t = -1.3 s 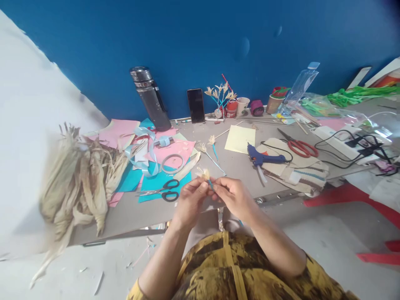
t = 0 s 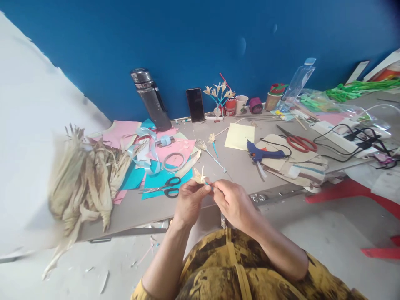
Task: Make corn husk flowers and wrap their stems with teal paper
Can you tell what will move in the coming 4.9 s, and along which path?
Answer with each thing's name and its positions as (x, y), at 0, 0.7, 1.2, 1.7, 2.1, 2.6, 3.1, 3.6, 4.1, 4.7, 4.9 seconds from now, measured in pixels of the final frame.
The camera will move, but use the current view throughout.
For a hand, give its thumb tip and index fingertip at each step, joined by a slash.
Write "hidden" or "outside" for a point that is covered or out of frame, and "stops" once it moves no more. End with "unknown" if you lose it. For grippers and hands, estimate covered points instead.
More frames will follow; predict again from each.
teal paper strip: (212, 186) (211, 187) (210, 188) (216, 189) (220, 189) (223, 189) (224, 189) (220, 192) (221, 191) (219, 195) (222, 192)
left hand: (212, 187)/(209, 184) (209, 184)/(204, 186) (212, 191)/(209, 190) (211, 184)/(207, 187) (210, 182)/(208, 189) (212, 186)/(210, 191) (214, 186)/(211, 190) (212, 183)/(207, 190) (212, 182)/(207, 188) (215, 185)/(206, 193) (213, 185)/(212, 188)
right hand: (217, 189)/(220, 201) (216, 188)/(215, 202) (209, 192)/(209, 200) (218, 188)/(219, 202) (216, 190)/(213, 197) (215, 192)/(216, 199) (216, 192)/(216, 202) (215, 193)/(217, 205) (215, 193)/(218, 205) (214, 196)/(213, 206) (213, 194)/(213, 206)

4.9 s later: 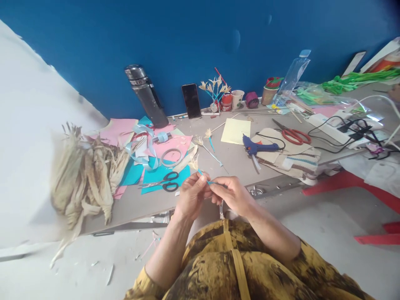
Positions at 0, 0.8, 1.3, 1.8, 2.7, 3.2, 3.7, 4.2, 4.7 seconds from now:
corn husk flower with teal-wrapped stem: (198, 170) (197, 170) (204, 170) (201, 169) (203, 167) (198, 168) (196, 154) (188, 148) (191, 145)
teal paper strip: (217, 184) (216, 188) (214, 189) (215, 190) (220, 187) (220, 189) (214, 174) hidden hidden
left hand: (208, 177)/(207, 181) (211, 180)/(200, 187) (210, 185)/(211, 189) (210, 182)/(206, 191) (211, 180)/(207, 187) (212, 181)/(204, 188) (206, 174)/(206, 175) (203, 159)/(199, 167) (205, 158)/(203, 171)
right hand: (208, 186)/(208, 197) (207, 191)/(210, 204) (210, 191)/(207, 203) (210, 190)/(210, 203) (210, 188)/(211, 197) (210, 189)/(208, 199) (206, 176)/(205, 186) (202, 167)/(202, 181) (205, 164)/(206, 177)

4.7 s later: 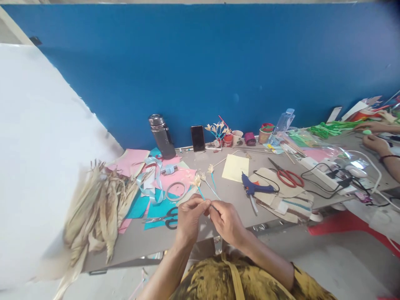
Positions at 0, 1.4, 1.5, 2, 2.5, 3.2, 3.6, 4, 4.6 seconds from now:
corn husk flower with teal-wrapped stem: (198, 187) (187, 174) (195, 169) (216, 174) (225, 179) (224, 181) (225, 181) (220, 182) (212, 180)
left hand: (210, 202)/(207, 214) (204, 183)/(201, 190) (205, 183)/(201, 186) (220, 196)/(217, 193) (223, 198)/(221, 200) (230, 203)/(224, 203) (225, 199)/(224, 204) (225, 196)/(220, 201) (222, 193)/(218, 197)
right hand: (209, 207)/(209, 219) (217, 203)/(215, 209) (226, 196)/(219, 197) (225, 182)/(224, 186) (223, 186)/(226, 193) (221, 188)/(226, 195) (222, 189)/(226, 195) (223, 187)/(224, 198) (225, 199)/(224, 204)

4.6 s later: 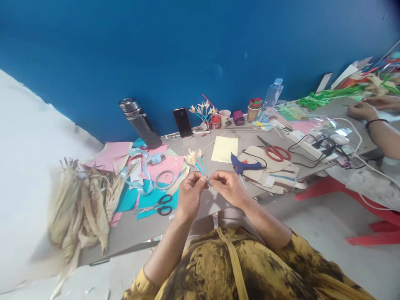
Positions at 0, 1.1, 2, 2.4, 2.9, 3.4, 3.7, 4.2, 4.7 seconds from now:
corn husk flower with teal-wrapped stem: (196, 165) (189, 170) (191, 174) (192, 170) (193, 170) (190, 166) (194, 156) (199, 149) (204, 148)
teal paper strip: (208, 179) (206, 179) (207, 182) (208, 182) (208, 182) (208, 173) (207, 168) (212, 160) (217, 162)
blue hot glue gun: (241, 166) (241, 166) (241, 166) (241, 166) (241, 166) (237, 163) (238, 162) (247, 161) (244, 173)
left hand: (206, 177)/(203, 181) (206, 177)/(202, 179) (205, 180)/(205, 182) (204, 178)/(204, 185) (207, 180)/(206, 188) (205, 175)/(200, 183) (207, 165)/(202, 172) (212, 157)/(207, 164) (216, 160)/(213, 166)
right hand: (210, 182)/(210, 187) (208, 183)/(210, 183) (212, 183)/(211, 187) (212, 183)/(212, 188) (212, 182)/(212, 186) (242, 170)/(238, 164) (246, 170)/(242, 165) (248, 172)/(246, 168) (247, 189)/(250, 187)

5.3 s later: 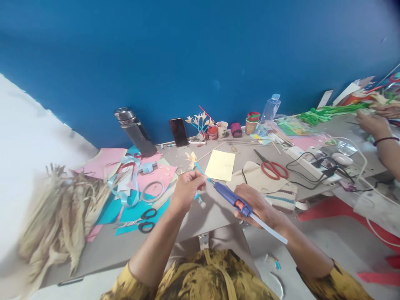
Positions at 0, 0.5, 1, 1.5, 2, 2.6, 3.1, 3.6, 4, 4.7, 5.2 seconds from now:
corn husk flower with teal-wrapped stem: (196, 164) (196, 165) (182, 164) (175, 167) (170, 168) (170, 173) (171, 179) (178, 181) (156, 190) (161, 187) (174, 179)
teal paper strip: (209, 179) (209, 179) (197, 177) (191, 179) (191, 180) (187, 186) (191, 186) (193, 193) (194, 198) (199, 193) (200, 192)
blue hot glue gun: (231, 197) (232, 196) (229, 177) (232, 169) (230, 173) stops
left hand: (208, 177)/(203, 185) (208, 177)/(203, 183) (195, 175)/(189, 182) (189, 177)/(184, 184) (186, 180)/(182, 188) (185, 183)/(183, 192) (189, 184)/(185, 188) (190, 193)/(187, 197) (168, 197)/(168, 203) (169, 194)/(168, 198) (183, 188)/(179, 191)
right hand: (233, 212)/(238, 209) (232, 210)/(238, 208) (236, 185)/(234, 179) (236, 175)/(235, 170) (198, 188)/(197, 181) (191, 188)/(188, 190) (197, 189)/(194, 193) (197, 194)/(196, 203) (194, 207)/(191, 213) (201, 192)/(201, 195) (202, 186)/(199, 192)

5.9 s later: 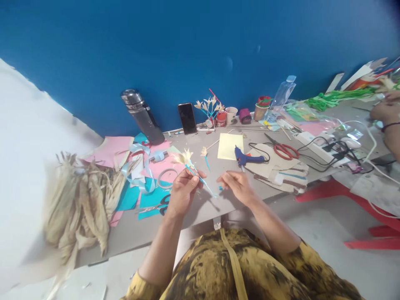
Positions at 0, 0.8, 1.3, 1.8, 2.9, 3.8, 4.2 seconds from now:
corn husk flower with teal-wrapped stem: (187, 165) (187, 161) (194, 165) (189, 163) (198, 167) (198, 173) (204, 174)
corn husk flower with pale stem: (193, 167) (203, 159) (206, 156) (204, 158) (216, 164) (217, 165) (217, 168)
left hand: (200, 177)/(197, 178) (202, 169)/(201, 173) (206, 170)/(206, 170) (206, 172)/(205, 174) (213, 181)/(211, 185) (213, 180)/(212, 186) (214, 185)/(212, 190)
right hand: (220, 178)/(216, 184) (207, 185)/(209, 188) (206, 180)/(209, 185) (215, 180)/(214, 184) (214, 182)/(215, 189) (219, 177)/(216, 179) (214, 181)/(216, 185)

